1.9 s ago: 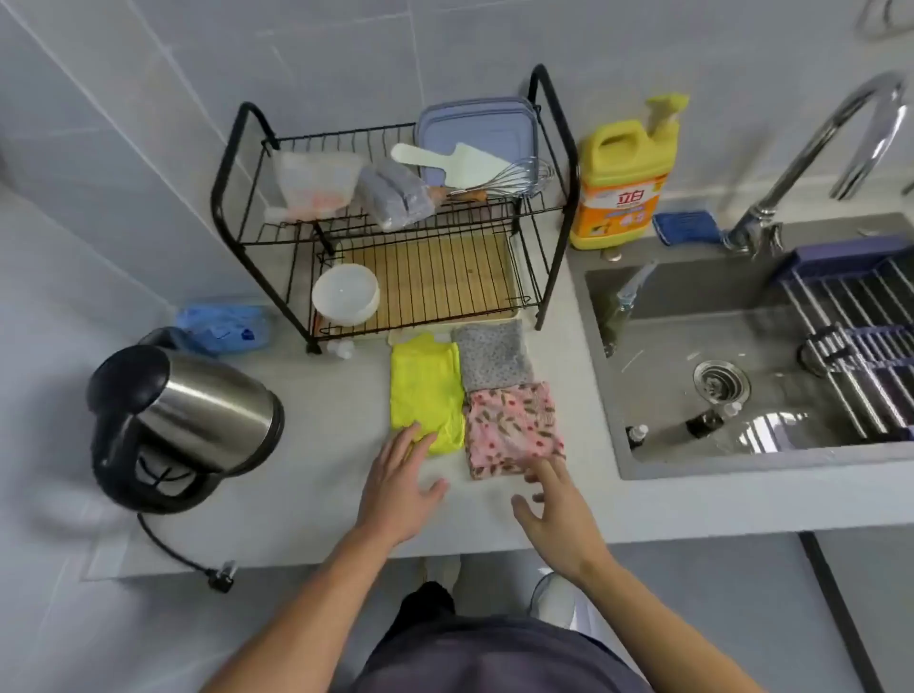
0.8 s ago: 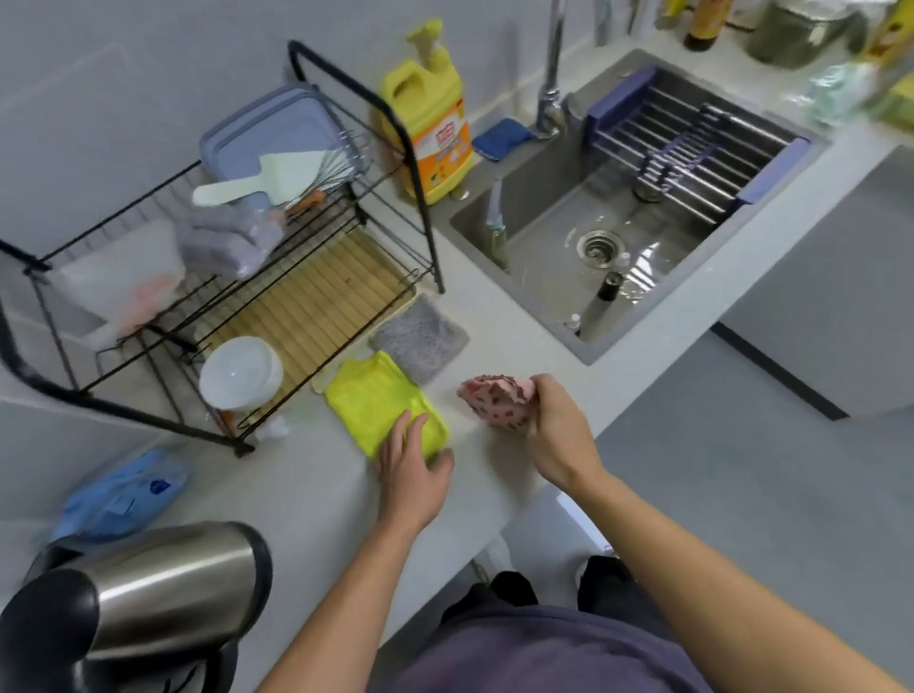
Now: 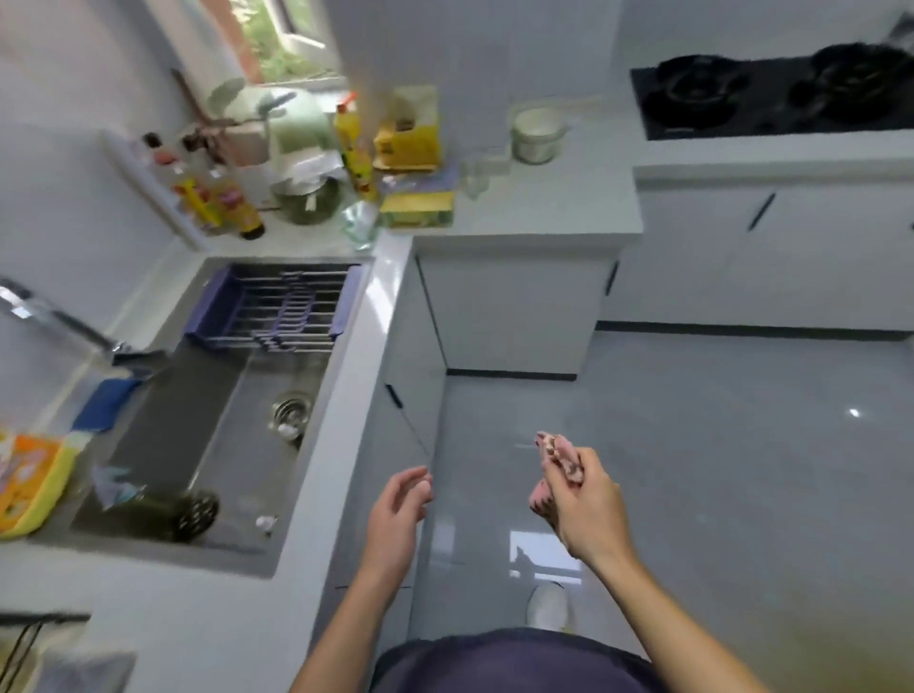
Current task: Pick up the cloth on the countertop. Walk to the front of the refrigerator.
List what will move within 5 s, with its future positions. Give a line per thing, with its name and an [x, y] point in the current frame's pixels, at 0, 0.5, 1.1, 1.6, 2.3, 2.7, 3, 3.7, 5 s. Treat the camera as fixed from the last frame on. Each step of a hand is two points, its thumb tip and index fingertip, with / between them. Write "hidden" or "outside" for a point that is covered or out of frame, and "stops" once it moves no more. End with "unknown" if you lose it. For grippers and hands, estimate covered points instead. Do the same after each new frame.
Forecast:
pink floral cloth: [554, 469] [665, 436] [715, 332] [855, 313] outside outside outside outside hidden
left hand: [429, 487]/[429, 475] [528, 410]/[534, 407] [611, 298]/[616, 303] [739, 277]/[747, 282] outside outside outside outside unknown
right hand: [547, 463]/[550, 467] [664, 425]/[663, 436] [728, 340]/[722, 346] [867, 319]/[854, 325] outside outside outside outside unknown

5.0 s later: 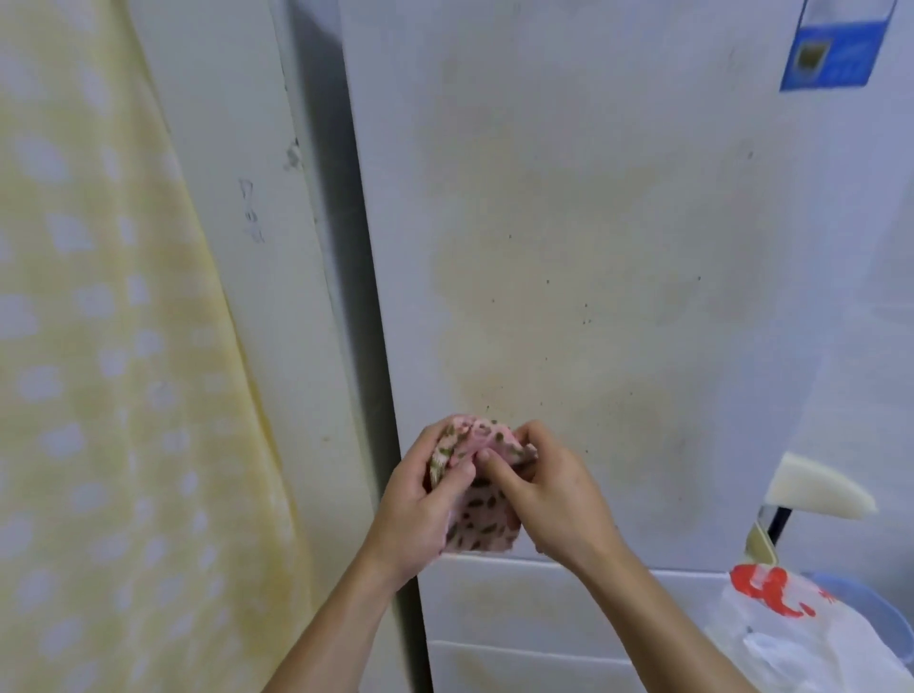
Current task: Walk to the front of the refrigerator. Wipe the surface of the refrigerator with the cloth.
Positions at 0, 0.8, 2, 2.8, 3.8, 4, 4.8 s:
pink floral cloth: [478, 483] [447, 199] [399, 4] outside [618, 34] [630, 126] [711, 25]
left hand: [464, 458]/[477, 432] [315, 179]/[316, 151] [295, 116]/[266, 55] [370, 126]/[352, 49] [423, 122]/[408, 41] [445, 121]/[441, 42] [509, 91]/[499, 9]
right hand: [481, 449]/[507, 461] [428, 170]/[436, 155] [342, 35]/outside outside [553, 75]/outside [571, 161]/[605, 83] [639, 65]/outside

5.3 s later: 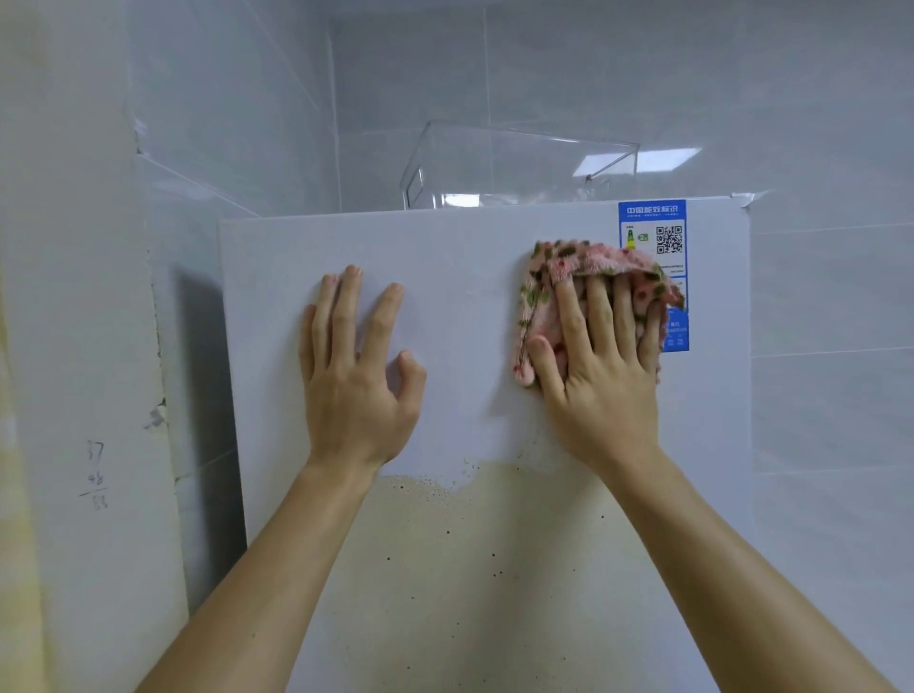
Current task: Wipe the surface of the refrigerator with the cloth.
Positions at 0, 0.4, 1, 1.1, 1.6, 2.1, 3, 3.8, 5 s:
pink floral cloth: [594, 310] [623, 290] [670, 350] [679, 324] [707, 338] [709, 287] [486, 382] [490, 357] [331, 519]
left hand: [396, 345]/[385, 283] [411, 346]/[402, 282] [415, 348]/[402, 284] [416, 348]/[401, 284] [417, 346]/[404, 284] [408, 355]/[392, 291] [331, 362]/[327, 310] [299, 381]/[305, 327] [209, 438]/[185, 379]
right hand: [545, 337]/[576, 276] [569, 318]/[601, 255] [619, 377]/[653, 314] [627, 349]/[659, 286] [666, 364]/[702, 309] [666, 313]/[698, 258] [445, 398]/[459, 340] [442, 379]/[468, 320] [288, 561]/[294, 493]

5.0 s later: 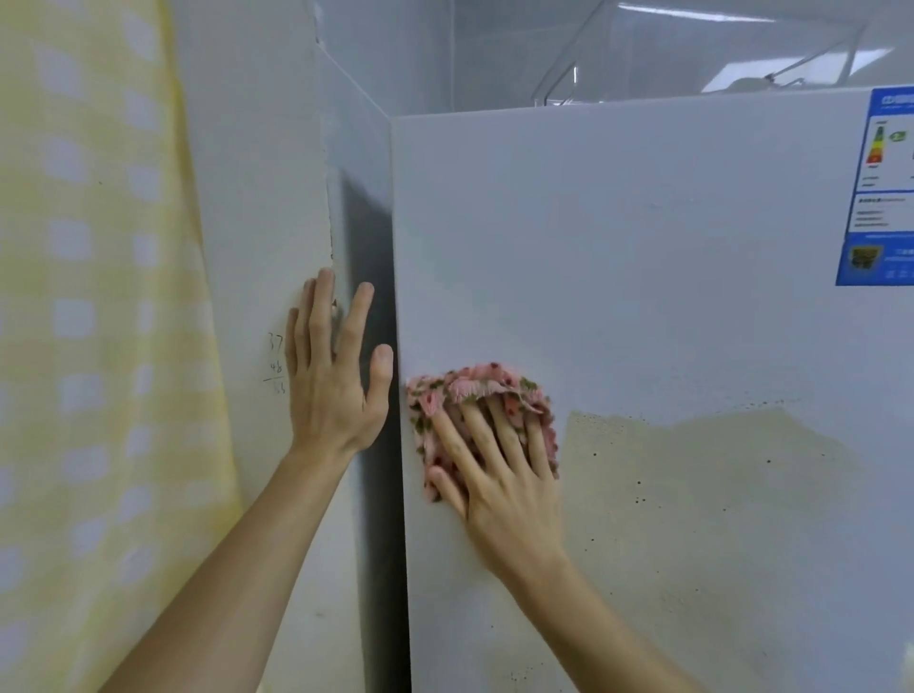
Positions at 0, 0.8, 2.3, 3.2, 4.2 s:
pink floral cloth: [481, 427] [450, 485] [578, 378] [593, 456] [690, 422]
left hand: [376, 339]/[355, 282] [352, 359]/[325, 303] [464, 384]/[464, 326] [469, 390]/[470, 328] [552, 413]/[559, 348]
right hand: [440, 459]/[449, 399] [420, 510]/[422, 456] [541, 398]/[557, 345] [540, 465]/[562, 413] [673, 435]/[682, 376]

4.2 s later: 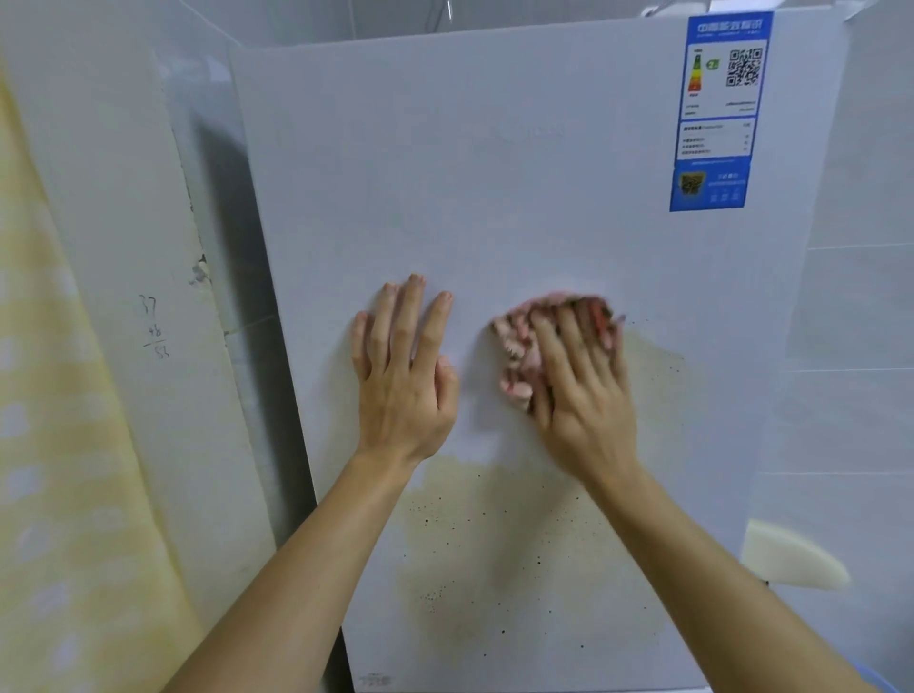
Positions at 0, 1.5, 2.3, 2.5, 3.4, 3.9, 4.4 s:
pink floral cloth: [554, 349] [631, 410] [663, 438] [708, 340] [734, 261] [622, 427] [582, 233]
left hand: [434, 353]/[432, 289] [482, 354]/[472, 287] [521, 357]/[517, 284] [541, 367]/[541, 291] [554, 366]/[563, 290] [542, 369]/[540, 294] [483, 355]/[474, 290]
right hand: [541, 362]/[546, 307] [628, 425]/[610, 388] [671, 449]/[659, 426] [720, 347]/[707, 323] [748, 268]/[728, 239] [611, 426]/[608, 404] [586, 245]/[582, 220]

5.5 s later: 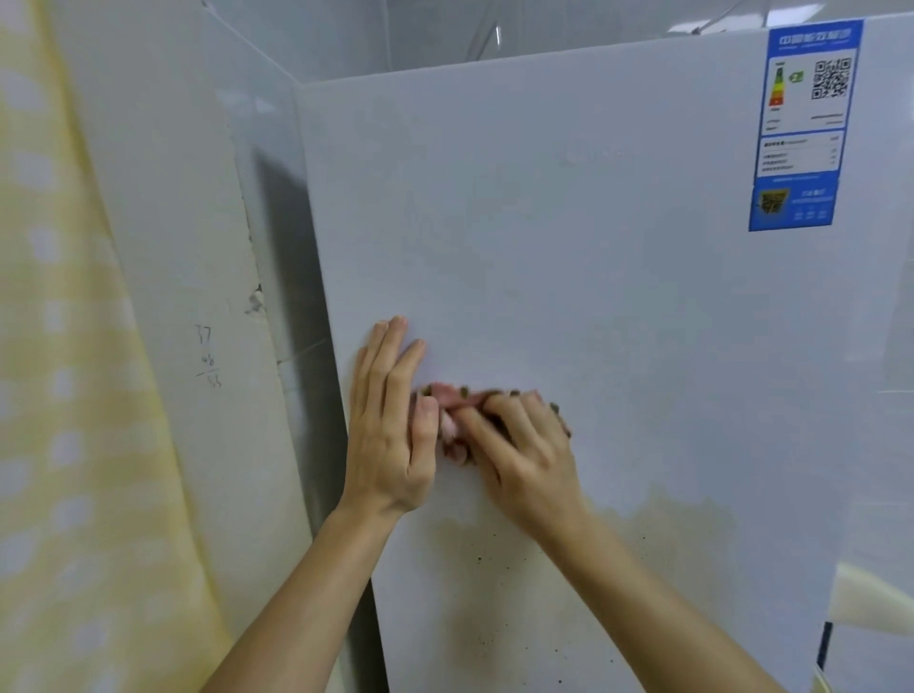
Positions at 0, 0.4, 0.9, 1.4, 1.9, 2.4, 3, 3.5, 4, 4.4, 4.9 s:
pink floral cloth: [478, 417] [466, 344] [430, 513] [402, 286] [448, 455] [526, 426] [644, 298] [656, 452] [709, 453] [781, 391] [817, 448]
left hand: [423, 390]/[419, 340] [367, 396]/[356, 339] [338, 393]/[321, 336] [333, 392]/[290, 338] [380, 413]/[360, 351] [435, 411]/[429, 346] [483, 416]/[486, 344] [518, 422]/[527, 348] [570, 413]/[585, 345] [596, 417]/[608, 348] [613, 411]/[631, 339]
right hand: [476, 412]/[469, 401] [474, 338]/[470, 329] [425, 506]/[411, 499] [414, 282]/[412, 272] [448, 456]/[446, 439] [541, 420]/[530, 410] [660, 303]/[649, 284] [667, 452]/[655, 430] [721, 459]/[721, 437] [801, 393]/[778, 371] [831, 458]/[822, 431]

